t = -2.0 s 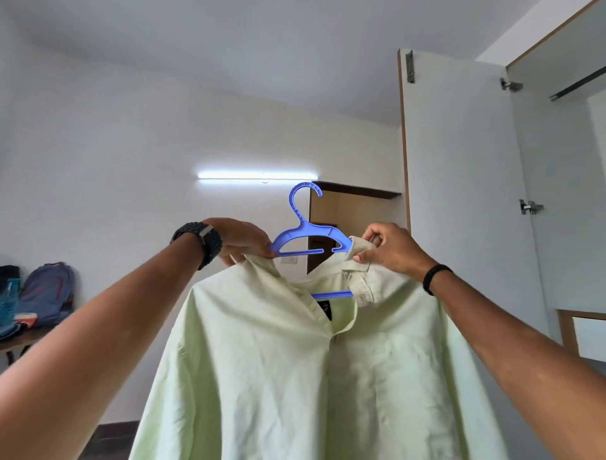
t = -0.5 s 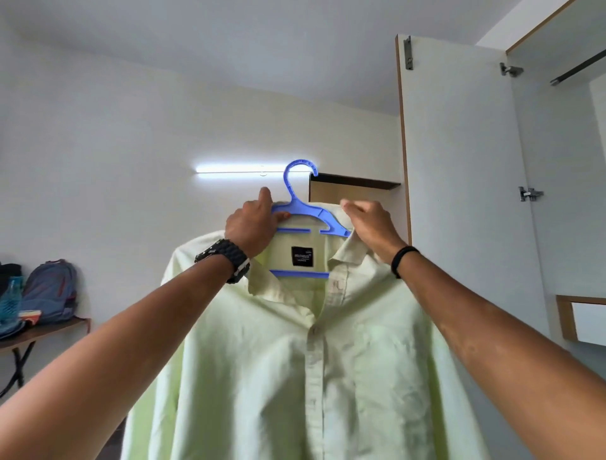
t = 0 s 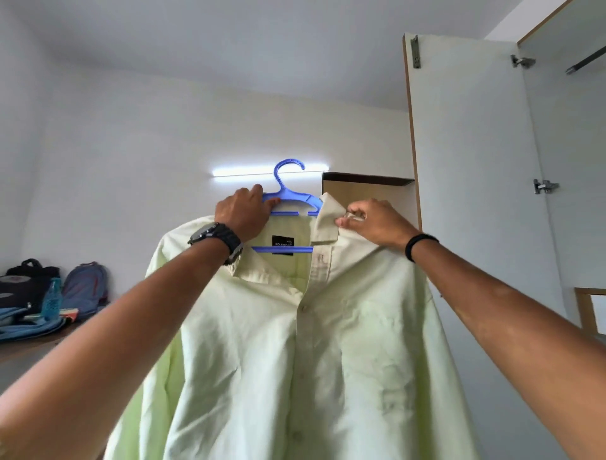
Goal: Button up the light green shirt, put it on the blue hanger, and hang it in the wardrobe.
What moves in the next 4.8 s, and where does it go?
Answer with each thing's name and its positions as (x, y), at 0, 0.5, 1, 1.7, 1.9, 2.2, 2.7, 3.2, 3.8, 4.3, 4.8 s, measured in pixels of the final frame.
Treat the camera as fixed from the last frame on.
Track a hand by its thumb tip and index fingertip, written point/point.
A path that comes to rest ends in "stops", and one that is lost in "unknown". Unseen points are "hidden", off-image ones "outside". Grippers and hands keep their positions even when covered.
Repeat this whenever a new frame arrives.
light green shirt: (298, 341) (302, 326) outside outside outside outside outside outside outside outside outside
blue plastic hanger: (289, 195) (286, 177) outside outside stops
left hand: (275, 194)/(256, 198) (276, 169)/(246, 181) outside outside outside outside outside outside outside outside outside
right hand: (334, 220)/(356, 228) (336, 190)/(348, 205) outside outside outside outside outside outside outside outside outside

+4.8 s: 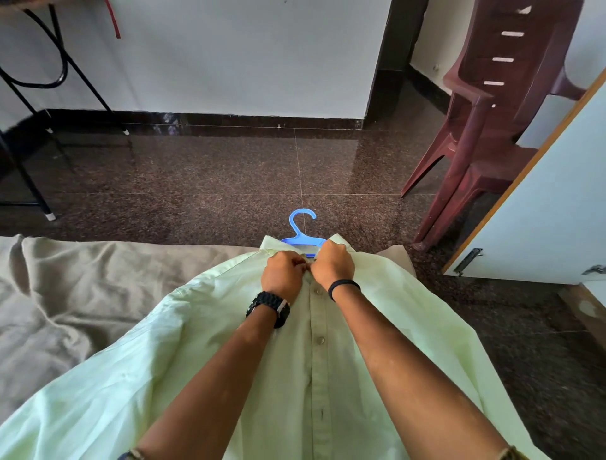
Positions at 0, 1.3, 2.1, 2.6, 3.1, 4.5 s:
left hand: (302, 265)/(307, 265) (309, 263)/(311, 272) (310, 262)/(312, 264) (301, 263)/(311, 266) (313, 257)/(312, 269) (309, 258)/(313, 259)
right hand: (321, 259)/(321, 254) (318, 264)/(311, 264) (314, 263)/(312, 263) (310, 264)/(310, 260) (317, 265)/(314, 261) (314, 255)/(314, 263)

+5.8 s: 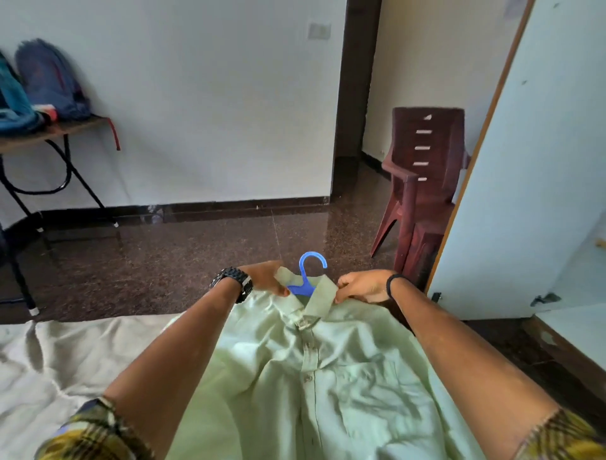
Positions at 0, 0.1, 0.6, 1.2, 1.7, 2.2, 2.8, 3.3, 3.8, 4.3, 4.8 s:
light green shirt: (308, 379) (307, 373) (431, 265) outside outside outside outside hidden hidden hidden hidden
blue plastic hanger: (306, 287) (312, 280) (487, 87) outside outside outside hidden hidden hidden hidden hidden
left hand: (287, 293)/(287, 282) (293, 285)/(293, 266) (443, 146)/(428, 99) outside outside outside unknown
right hand: (336, 305)/(337, 297) (338, 294)/(336, 285) (509, 122)/(515, 100) outside outside unknown

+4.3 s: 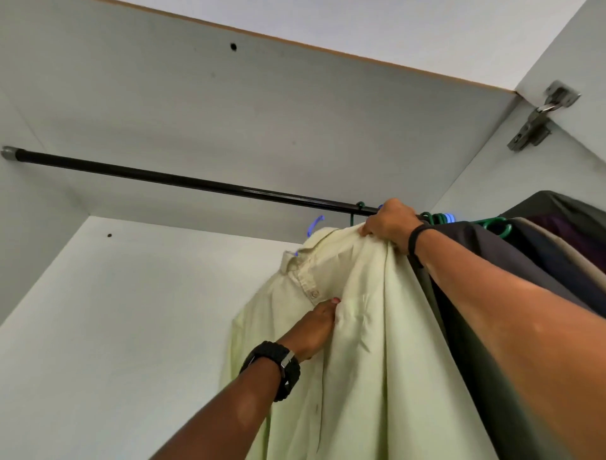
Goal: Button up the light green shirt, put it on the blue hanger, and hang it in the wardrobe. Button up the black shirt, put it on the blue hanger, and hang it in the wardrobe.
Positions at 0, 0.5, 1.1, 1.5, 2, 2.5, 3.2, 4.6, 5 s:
light green shirt: (360, 356) (370, 359) (361, 361) (363, 446) outside hidden hidden hidden hidden
blue plastic hanger: (312, 230) (337, 225) (320, 224) (324, 227) hidden hidden hidden hidden hidden
left hand: (337, 297)/(338, 295) (353, 273)/(349, 284) (346, 284)/(339, 288) (392, 400)/(368, 369) unknown
right hand: (366, 224)/(373, 220) (373, 221)/(377, 217) (376, 224)/(378, 221) (392, 345)/(399, 327) unknown

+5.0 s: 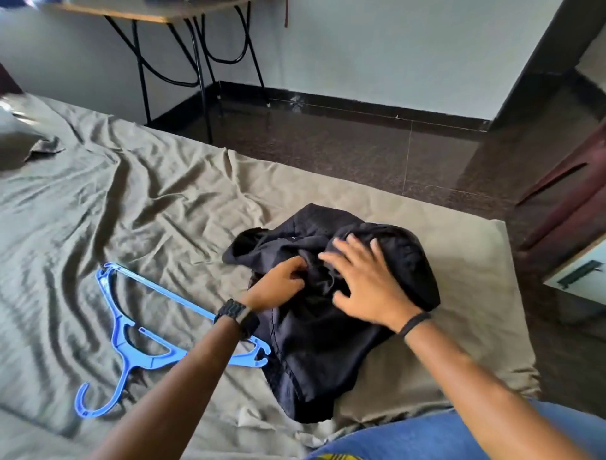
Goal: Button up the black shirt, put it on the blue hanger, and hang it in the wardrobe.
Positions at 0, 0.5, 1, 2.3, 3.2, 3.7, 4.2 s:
black shirt: (327, 304) (359, 307) (373, 320) (369, 303) (370, 304) (371, 312) (437, 256)
left hand: (297, 285)/(309, 279) (287, 285)/(276, 283) (333, 207)/(344, 206) (303, 246)/(300, 212) (381, 191)/(373, 203) (374, 186)/(366, 184) (467, 151)/(477, 126)
right hand: (340, 289)/(325, 254) (432, 277)/(451, 244) (365, 229)/(366, 224) (382, 256)/(380, 234) (449, 308)/(440, 299) (366, 276)/(381, 256) (465, 164)/(465, 146)

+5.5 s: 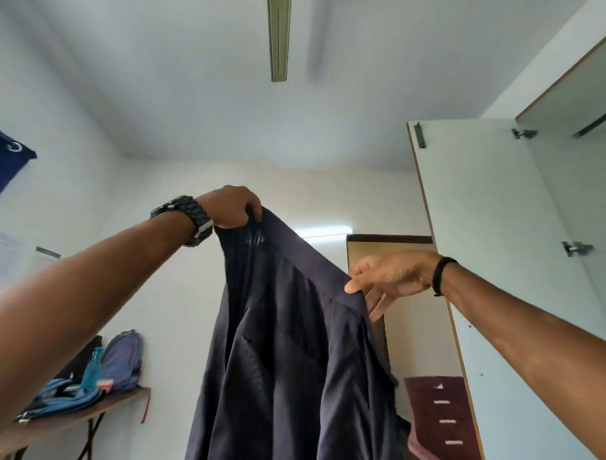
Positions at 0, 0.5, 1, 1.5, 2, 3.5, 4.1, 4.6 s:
black shirt: (289, 351) (270, 344) (265, 380) outside outside outside outside (329, 439)
left hand: (236, 213)/(262, 219) (209, 183)/(222, 195) (216, 236)/(217, 235) outside outside outside (277, 340)/(291, 339) (244, 293)/(257, 281)
right hand: (347, 292)/(347, 294) (362, 265)/(344, 264) (348, 266)/(336, 279) outside outside outside (357, 423)/(360, 419) (381, 325)/(373, 317)

